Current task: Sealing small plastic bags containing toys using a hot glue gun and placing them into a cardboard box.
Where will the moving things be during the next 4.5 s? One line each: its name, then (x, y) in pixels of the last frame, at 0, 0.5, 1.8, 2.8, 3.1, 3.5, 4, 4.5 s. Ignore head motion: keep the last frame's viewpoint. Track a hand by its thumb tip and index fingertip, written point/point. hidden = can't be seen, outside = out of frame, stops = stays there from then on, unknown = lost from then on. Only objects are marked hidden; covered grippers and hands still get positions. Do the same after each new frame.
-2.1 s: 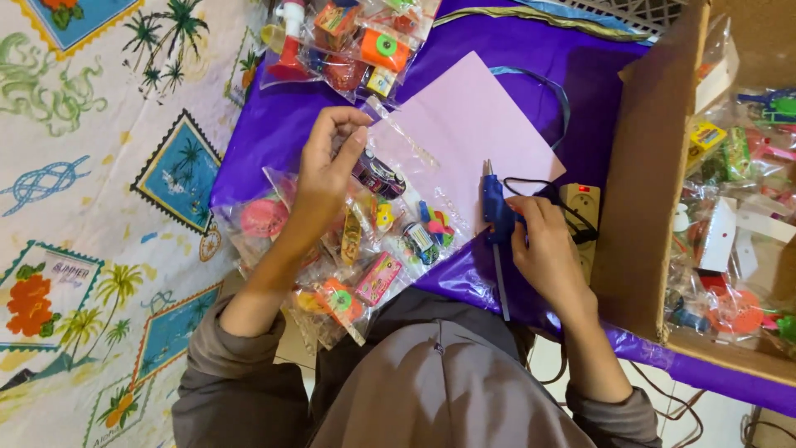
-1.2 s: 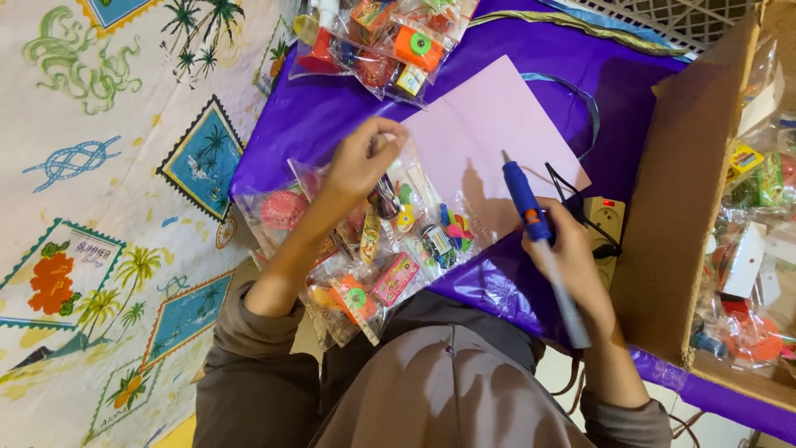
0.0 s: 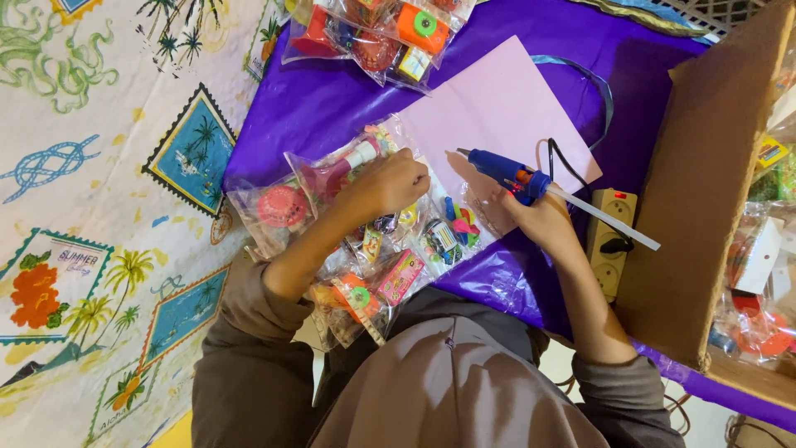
blue hot glue gun: (510, 175) (501, 174) (490, 167) (487, 165) (486, 167) (488, 173) (475, 192) (475, 203)
right hand: (493, 190)/(501, 189) (487, 193)/(499, 182) (479, 183)/(490, 175) (477, 184)/(489, 175) (479, 184)/(488, 172) (481, 190)/(493, 183) (482, 214)/(489, 193) (487, 217)/(488, 199)

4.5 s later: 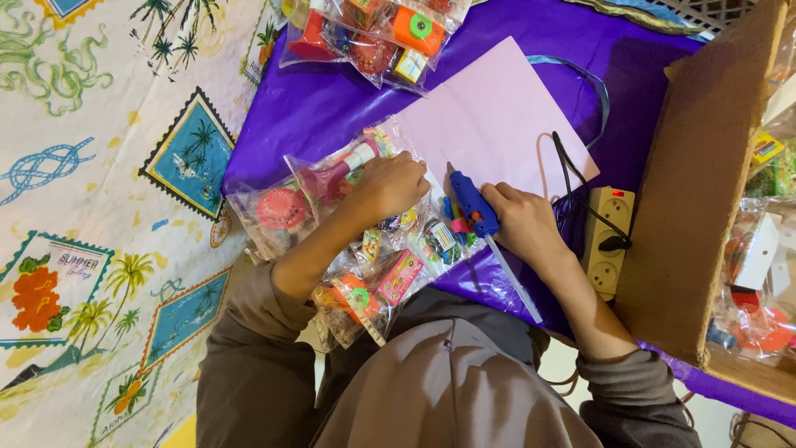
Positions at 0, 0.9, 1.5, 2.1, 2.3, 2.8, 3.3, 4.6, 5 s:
blue hot glue gun: (473, 204) (499, 179) (524, 180) (496, 169) (495, 166) (487, 167) (486, 166) (492, 182) (490, 185)
left hand: (423, 176)/(417, 182) (423, 178)/(417, 183) (423, 144)/(433, 145) (437, 153)/(438, 138) (438, 153)/(440, 141) (435, 156)/(442, 151) (444, 160)/(438, 162) (441, 168)/(437, 154) (438, 164)/(439, 158)
right hand: (485, 218)/(486, 200) (480, 195)/(482, 206) (475, 196)/(484, 192) (470, 192)/(484, 180) (470, 193)/(482, 178) (471, 192)/(482, 178) (470, 194)/(482, 179) (473, 195)/(484, 188) (468, 196)/(482, 190)

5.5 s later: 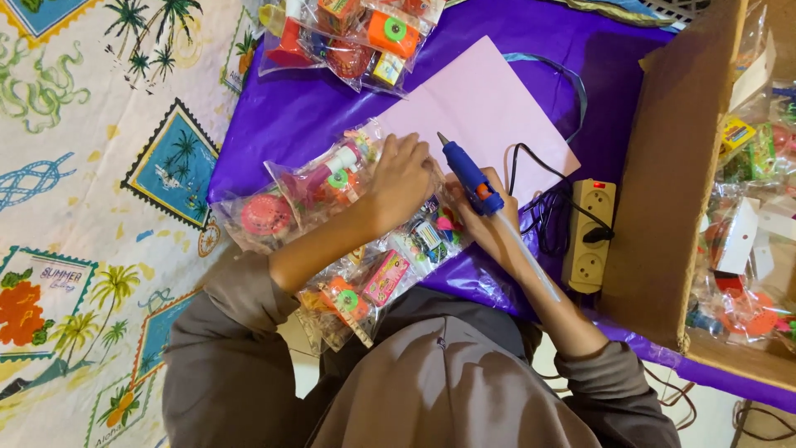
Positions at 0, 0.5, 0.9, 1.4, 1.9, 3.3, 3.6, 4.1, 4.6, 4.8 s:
blue hot glue gun: (471, 178) (488, 171) (495, 160) (505, 156) (516, 185) (464, 205) (461, 210) (478, 203) (510, 187) (509, 189)
left hand: (433, 177)/(428, 169) (447, 188)/(429, 171) (454, 197)/(431, 176) (446, 209)/(433, 173) (444, 177)/(425, 175) (436, 153)/(419, 168) (436, 155)/(419, 170) (441, 162)/(423, 170) (449, 195)/(432, 170) (452, 198)/(435, 171)
right hand: (455, 192)/(463, 185) (465, 184)/(470, 176) (443, 168)/(455, 172) (461, 168)/(461, 168) (489, 203)/(499, 202) (474, 223)/(476, 208) (473, 227)/(472, 203) (486, 228)/(487, 211) (501, 210)/(515, 207) (499, 211)/(513, 210)

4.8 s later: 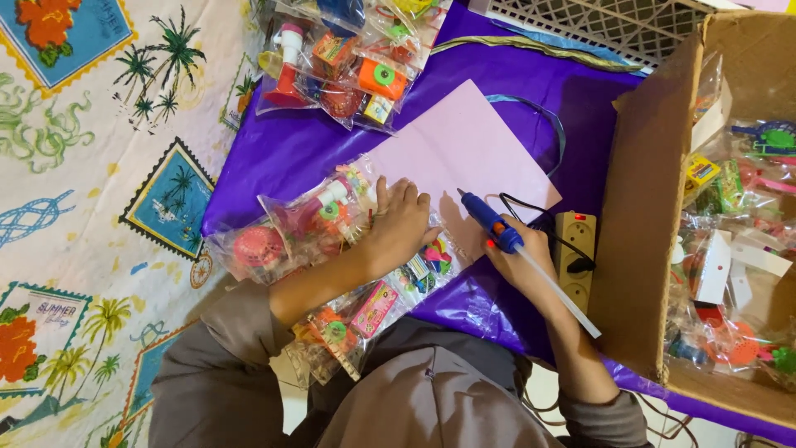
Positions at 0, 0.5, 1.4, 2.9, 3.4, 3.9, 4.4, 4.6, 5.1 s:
blue hot glue gun: (491, 223) (490, 224) (496, 228) (460, 237) (461, 238) (462, 241) (465, 243) (464, 245) (463, 252)
left hand: (438, 230)/(421, 205) (438, 229)/(426, 208) (434, 226)/(424, 224) (423, 205)/(421, 213) stops
right hand: (482, 244)/(496, 243) (482, 246)/(493, 243) (483, 246)/(496, 247) (464, 257)/(467, 253) (466, 259)/(469, 258) (470, 260)/(475, 263) (473, 264)/(477, 265) (474, 265)/(478, 266) (472, 276)/(476, 267)

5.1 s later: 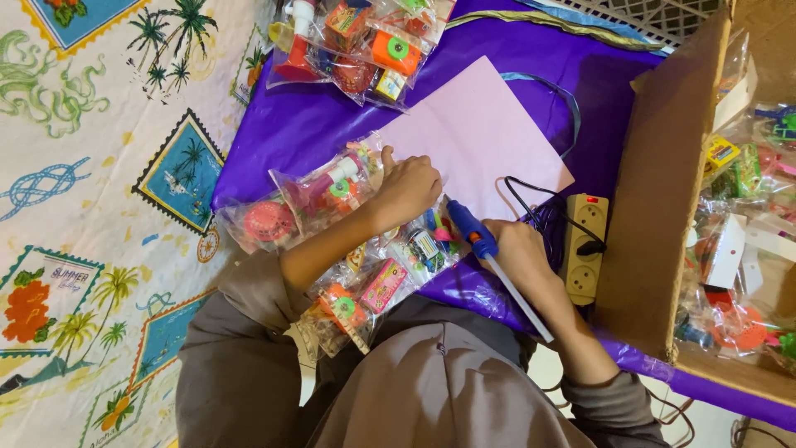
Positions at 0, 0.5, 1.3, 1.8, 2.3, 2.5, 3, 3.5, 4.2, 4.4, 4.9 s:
blue hot glue gun: (473, 230) (496, 220) (507, 220) (504, 224) (488, 231) (483, 227) (480, 225) (479, 230) (480, 233) (478, 234) (471, 244)
left hand: (434, 184)/(429, 191) (439, 193)/(433, 194) (445, 210)/(440, 194) (444, 205)/(442, 202) (439, 198)/(436, 202) stops
right hand: (481, 254)/(486, 246) (495, 241)/(504, 242) (496, 235)/(510, 242) (497, 239)/(507, 245) (483, 246)/(492, 247) (478, 242)/(488, 241) (475, 241)/(489, 241) (477, 243)/(490, 245) (481, 251)/(494, 250) (480, 253)/(493, 250) (478, 255)/(484, 241)

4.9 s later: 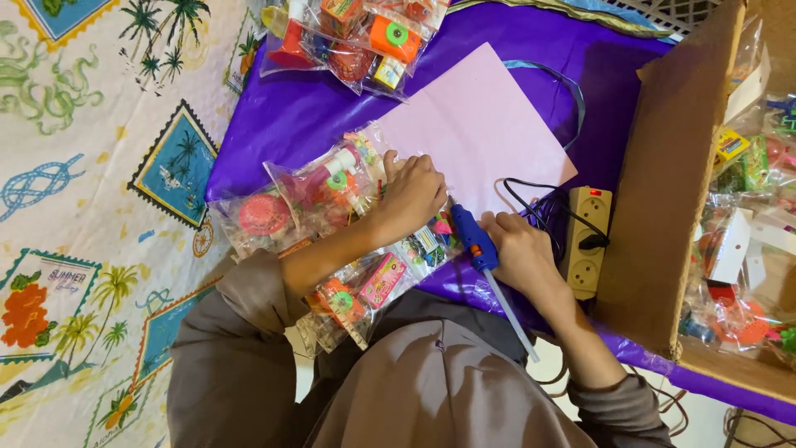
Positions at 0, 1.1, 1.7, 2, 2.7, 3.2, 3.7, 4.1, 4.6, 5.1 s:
blue hot glue gun: (473, 238) (495, 214) (510, 225) (514, 223) (506, 231) (490, 226) (483, 237) (477, 242) (511, 232) (533, 217)
left hand: (440, 190)/(436, 193) (443, 201)/(437, 200) (441, 208)/(445, 200) (440, 207)/(448, 201) (448, 201)/(448, 198) (446, 197)/(446, 198) (446, 197)/(446, 197) (444, 196)/(448, 193) (450, 201)/(449, 201) (457, 211)/(450, 211)
right hand: (480, 249)/(486, 234) (487, 235)/(497, 244) (501, 240)/(516, 249) (504, 239)/(520, 253) (497, 253)/(505, 258) (486, 246)/(497, 246) (491, 263)/(489, 240) (489, 269)/(489, 236) (505, 252)/(517, 252) (509, 233)/(526, 229)

